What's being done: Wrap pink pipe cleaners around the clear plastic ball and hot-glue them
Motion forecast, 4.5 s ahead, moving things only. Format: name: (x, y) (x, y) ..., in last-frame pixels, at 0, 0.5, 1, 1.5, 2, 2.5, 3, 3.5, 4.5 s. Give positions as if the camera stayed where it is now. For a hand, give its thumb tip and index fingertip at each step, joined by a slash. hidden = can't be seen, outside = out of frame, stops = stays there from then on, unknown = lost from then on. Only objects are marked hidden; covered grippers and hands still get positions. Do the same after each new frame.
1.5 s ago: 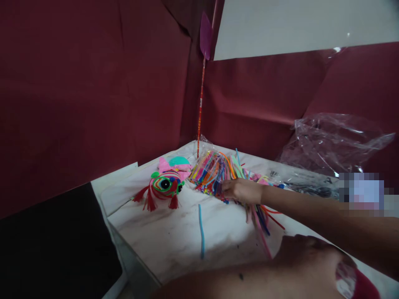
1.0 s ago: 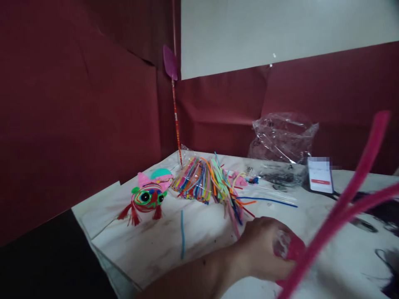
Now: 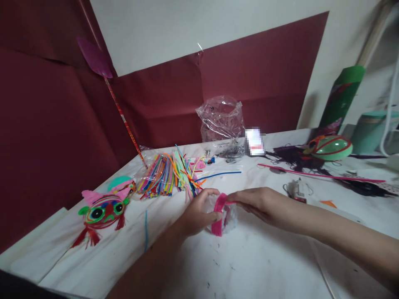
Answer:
pink pipe cleaner: (232, 203) (287, 193) (274, 185) (269, 182) (266, 184) (266, 187) (264, 187) (249, 184) (242, 184)
right hand: (239, 203)/(234, 209) (237, 203)/(232, 210) (236, 199)/(229, 209) (236, 205)/(227, 212) (236, 205)/(227, 211) (235, 208)/(228, 213) (235, 212)/(229, 218) (231, 211)/(224, 218) (233, 211)/(226, 219)

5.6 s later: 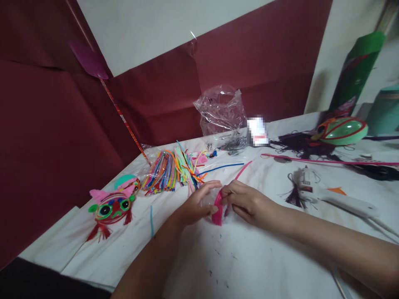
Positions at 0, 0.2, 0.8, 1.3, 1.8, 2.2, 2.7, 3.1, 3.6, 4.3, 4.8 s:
pink pipe cleaner: (238, 175) (239, 174) (253, 171) (268, 187) (268, 188) (268, 188) (269, 188) (268, 187) stops
left hand: (221, 210)/(222, 187) (226, 208)/(222, 187) (225, 207)/(220, 186) (226, 208)/(221, 188) (226, 208)/(221, 188) (227, 207)/(222, 189) (211, 191)/(222, 188) (210, 186)/(212, 186) (209, 185)/(209, 194) (210, 190)/(212, 195) (210, 188)/(212, 196)
right hand: (232, 202)/(223, 209) (232, 202)/(223, 211) (235, 188)/(223, 188) (229, 196)/(230, 199) (233, 196)/(232, 201) (230, 199)/(235, 200) stops

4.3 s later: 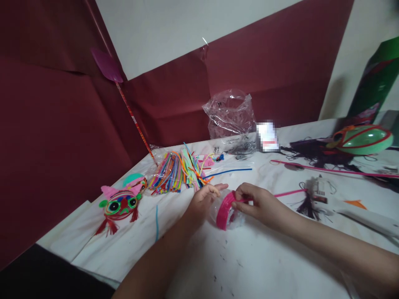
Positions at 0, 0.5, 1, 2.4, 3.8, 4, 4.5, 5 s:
pink pipe cleaner: (276, 195) (276, 195) (276, 195) (275, 195) (276, 194) (277, 191) (280, 198) (285, 195)
left hand: (218, 193)/(219, 198) (218, 191)/(219, 199) (217, 190)/(217, 196) (230, 208)/(225, 192) (231, 204)/(223, 189) (229, 205)/(221, 190) (228, 210)/(222, 190) (232, 209)/(222, 190)

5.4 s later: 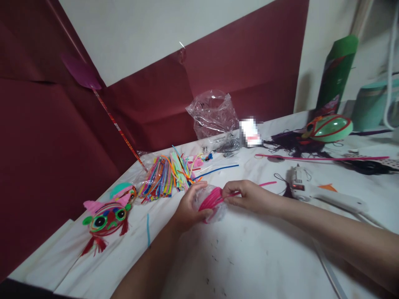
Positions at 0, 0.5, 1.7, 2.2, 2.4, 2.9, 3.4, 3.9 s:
pink pipe cleaner: (260, 185) (259, 188) (229, 166) (224, 164) (246, 166) (251, 181) (244, 163) (214, 156)
left hand: (214, 212)/(206, 186) (217, 213)/(208, 191) (201, 198)/(197, 185) (206, 198)/(200, 184) (213, 204)/(204, 186) (220, 213)/(209, 186) (215, 210)/(205, 186) (203, 201)/(200, 182)
right hand: (226, 199)/(226, 203) (225, 200)/(229, 203) (229, 190)/(225, 195) (225, 196)/(220, 195) (221, 196)/(214, 192) (220, 199)/(224, 203) (225, 190)/(221, 191) (224, 194)/(220, 190)

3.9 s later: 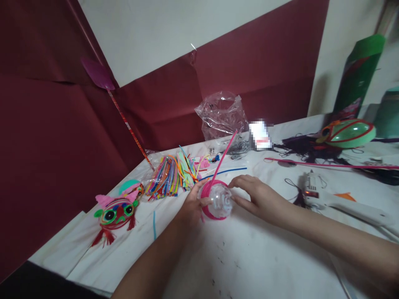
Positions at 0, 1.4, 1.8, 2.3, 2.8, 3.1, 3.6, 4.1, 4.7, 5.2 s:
clear plastic ball with pink band: (216, 200) hidden (200, 194) (204, 194) (202, 188) (197, 187) (202, 190) (209, 191) (218, 198) (218, 200)
pink pipe cleaner: (223, 157) hidden (190, 165) (193, 164) (188, 169) (186, 164) (194, 162) (196, 153) (211, 153) (219, 154)
white hot glue gun: (335, 202) (335, 202) (335, 202) (335, 202) (335, 202) (335, 202) (335, 202) (315, 189) (329, 176) (270, 208)
right hand: (233, 195)/(229, 192) (231, 201)/(225, 193) (222, 210)/(205, 203) (225, 207)/(209, 199) (301, 183)/(296, 179) (309, 181)/(303, 181) (226, 234)/(214, 197) (329, 195)/(321, 195) (338, 193)/(336, 187) (263, 216)/(261, 221)

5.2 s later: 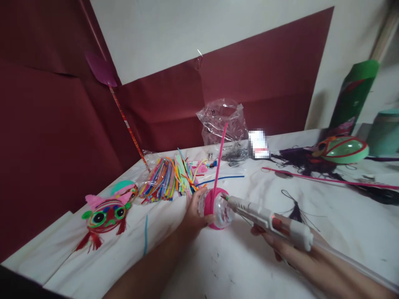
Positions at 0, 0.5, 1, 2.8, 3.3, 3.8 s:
pink pipe cleaner: (219, 161) (227, 163) (234, 162) (238, 165) stops
white hot glue gun: (271, 223) (267, 229) (267, 231) hidden (270, 231) (270, 228)
left hand: (214, 219)/(206, 190) (220, 220)/(211, 192) stops
right hand: (263, 231)/(260, 235) (262, 240)/(266, 248) (264, 241)/(272, 249) unknown

